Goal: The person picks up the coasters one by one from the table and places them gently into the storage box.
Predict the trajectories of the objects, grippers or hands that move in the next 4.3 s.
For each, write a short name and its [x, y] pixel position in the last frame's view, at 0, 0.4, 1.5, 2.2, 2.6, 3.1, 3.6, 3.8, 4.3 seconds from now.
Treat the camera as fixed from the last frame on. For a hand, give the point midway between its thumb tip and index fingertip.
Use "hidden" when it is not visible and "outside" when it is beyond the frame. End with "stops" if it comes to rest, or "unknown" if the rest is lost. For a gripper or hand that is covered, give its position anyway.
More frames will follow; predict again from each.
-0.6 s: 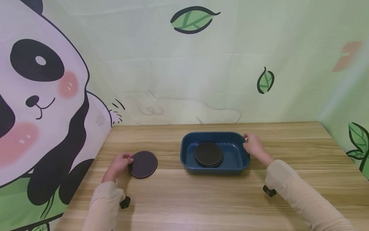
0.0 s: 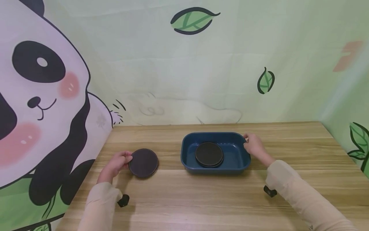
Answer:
dark round coaster: [144, 163] [147, 156] [178, 148] [199, 148] [206, 149] [211, 151] stops
left hand: [136, 153] [139, 147] [166, 140] [186, 139] [193, 139] [197, 141] stops

